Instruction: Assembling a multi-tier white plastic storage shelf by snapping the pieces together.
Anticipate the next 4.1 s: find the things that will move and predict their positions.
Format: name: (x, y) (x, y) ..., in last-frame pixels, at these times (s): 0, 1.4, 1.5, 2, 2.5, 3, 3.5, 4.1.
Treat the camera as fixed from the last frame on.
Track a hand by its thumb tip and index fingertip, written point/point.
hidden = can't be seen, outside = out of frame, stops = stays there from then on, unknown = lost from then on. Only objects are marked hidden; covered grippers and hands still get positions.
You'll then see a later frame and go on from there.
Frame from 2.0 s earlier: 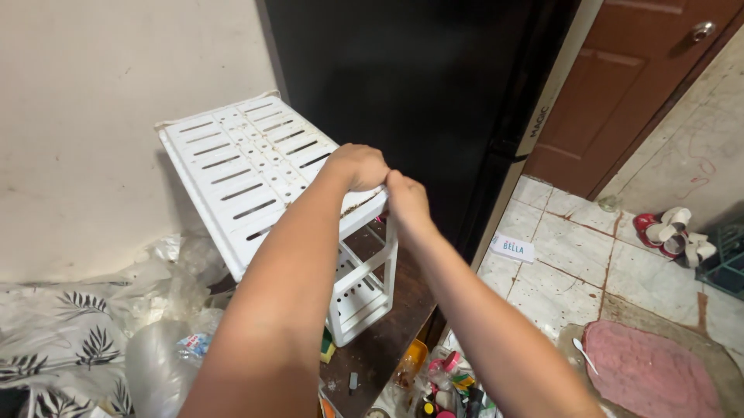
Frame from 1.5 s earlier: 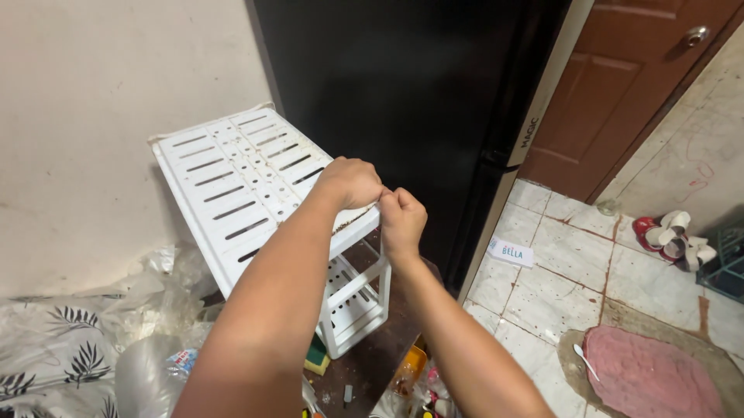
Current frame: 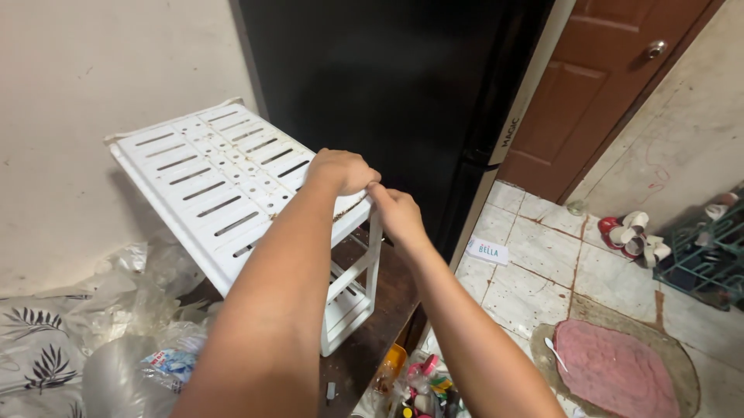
left hand: (369, 181)/(360, 190) (391, 179)/(367, 197) (389, 176)/(355, 198) (386, 186)/(375, 198) (377, 172)/(364, 193) (390, 176)/(358, 198) (369, 187)/(353, 195) (375, 183)/(360, 192)
right hand: (376, 182)/(374, 196) (373, 195)/(367, 201) (369, 199)/(369, 204) (371, 194)/(367, 201) (362, 190)/(367, 196) (372, 182)/(378, 192) (372, 179)/(376, 191) (366, 179)/(373, 190)

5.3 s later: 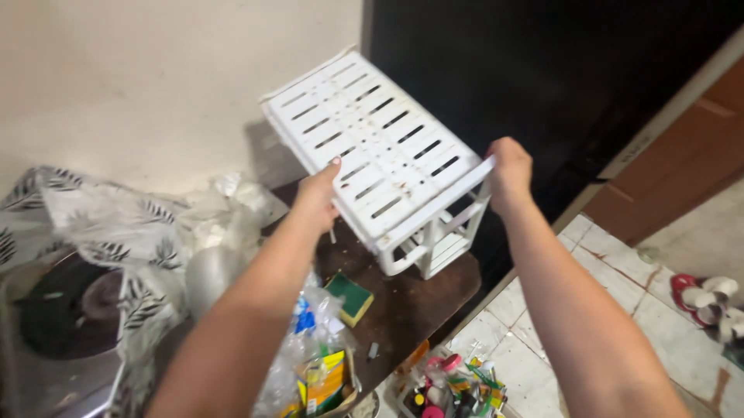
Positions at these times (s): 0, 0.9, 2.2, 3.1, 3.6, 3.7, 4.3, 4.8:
white plastic storage shelf: (378, 157) (384, 154) (387, 136) stops
left hand: (341, 164)/(345, 165) (328, 160)/(348, 162) (471, 167)/(476, 138) (459, 138)/(470, 113) (473, 159)/(484, 130) (478, 160)/(495, 134) (393, 234)/(429, 191) (388, 195)/(425, 183)
right hand: (496, 147)/(488, 156) (512, 138)/(502, 155) (476, 155)/(459, 149) (491, 137)/(472, 141) (502, 128)/(472, 131) (508, 128)/(478, 131) (497, 134)/(473, 138) (476, 149)/(474, 151)

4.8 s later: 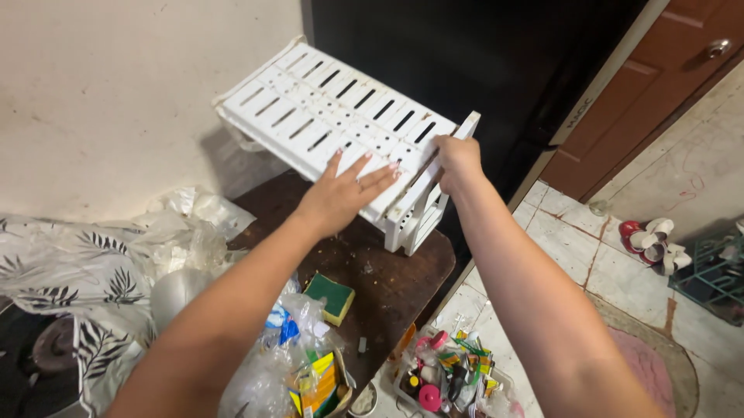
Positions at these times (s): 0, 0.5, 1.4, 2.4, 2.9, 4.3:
white plastic storage shelf: (346, 137) (353, 124) (376, 168) (364, 169) (353, 169) (355, 168)
left hand: (358, 192)/(393, 174) (398, 163)/(428, 159) (374, 289)/(373, 281) (344, 218)/(373, 180) (348, 223)/(378, 185) (336, 221)/(376, 191)
right hand: (436, 133)/(435, 135) (477, 160)/(459, 165) (415, 265)/(408, 258) (412, 269)/(416, 252) (371, 269)/(367, 254) (361, 294)/(354, 287)

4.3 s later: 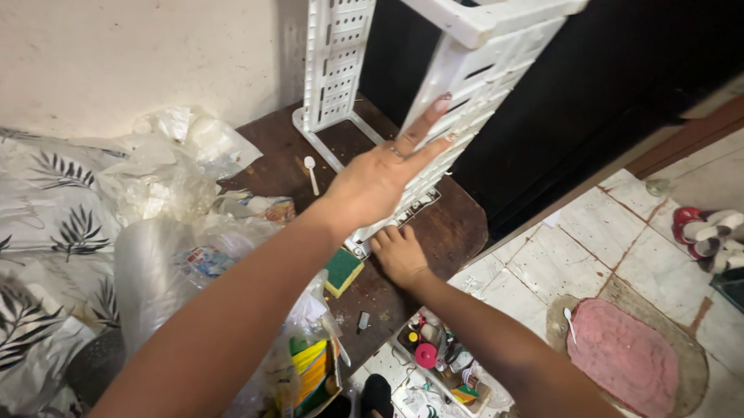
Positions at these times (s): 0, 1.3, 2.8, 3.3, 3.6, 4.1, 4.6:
white plastic storage shelf: (418, 104) (432, 99) (434, 84) (437, 84) (425, 86) (418, 93) (417, 88)
left hand: (386, 172)/(449, 143) (394, 177)/(432, 131) (389, 163)/(427, 132) (443, 188)/(472, 162) (409, 218)/(409, 216) (410, 208)/(409, 208) (417, 190)/(409, 190)
right hand: (387, 255)/(379, 245) (435, 211)/(434, 194) (444, 205)/(433, 193) (397, 262)/(410, 233) (426, 205)/(427, 186) (424, 195)/(416, 191) (427, 187)/(427, 185)

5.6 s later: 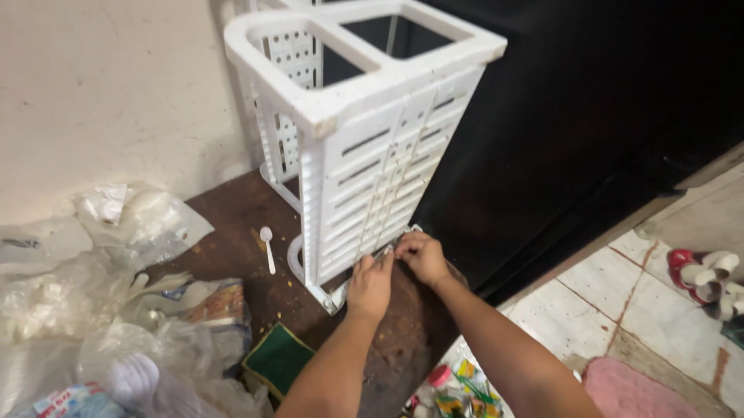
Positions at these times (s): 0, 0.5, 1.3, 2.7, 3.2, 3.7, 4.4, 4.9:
white plastic storage shelf: (360, 163) (367, 159) (367, 159) (363, 170) (356, 170) (364, 170) (323, 169) (323, 172)
left hand: (382, 271)/(390, 253) (414, 365)/(381, 320) (399, 359)/(387, 327) (358, 322)/(352, 291) (361, 331)/(350, 293) (369, 339)/(351, 295) (339, 332)/(319, 300) (344, 332)/(326, 306)
right hand: (400, 255)/(400, 252) (415, 337)/(422, 304) (433, 334)/(425, 314) (388, 280)/(382, 274) (429, 248)/(435, 242) (409, 245)/(415, 242) (424, 250)/(413, 225) (422, 239)/(414, 216)

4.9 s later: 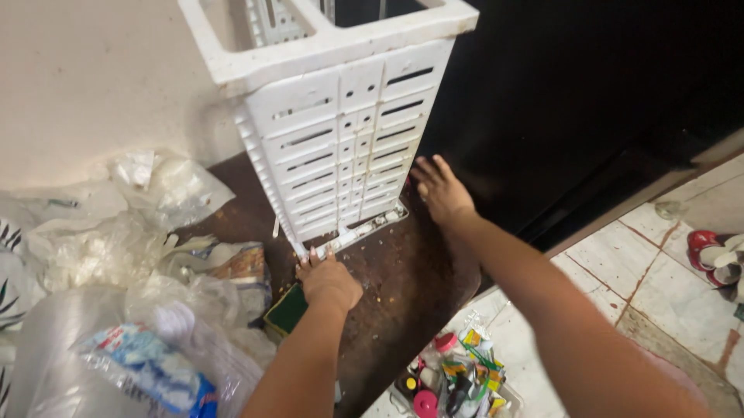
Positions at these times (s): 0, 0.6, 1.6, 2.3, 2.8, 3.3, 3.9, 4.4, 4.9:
white plastic storage shelf: (331, 128) (339, 126) (355, 131) (369, 129) (373, 130) (365, 125) (368, 125) (367, 128) (351, 136)
left hand: (349, 281)/(333, 259) (353, 283)/(328, 246) (352, 284)/(350, 270) (358, 303)/(352, 255) (362, 301)/(352, 257) (370, 303)/(349, 255) stops
right hand: (427, 201)/(420, 179) (398, 225)/(400, 216) (431, 206)/(426, 197) (411, 223)/(411, 217) (397, 223)/(393, 219) (394, 226)/(391, 222) (410, 216)/(409, 207) (398, 221)/(393, 216) (390, 224)/(391, 218)

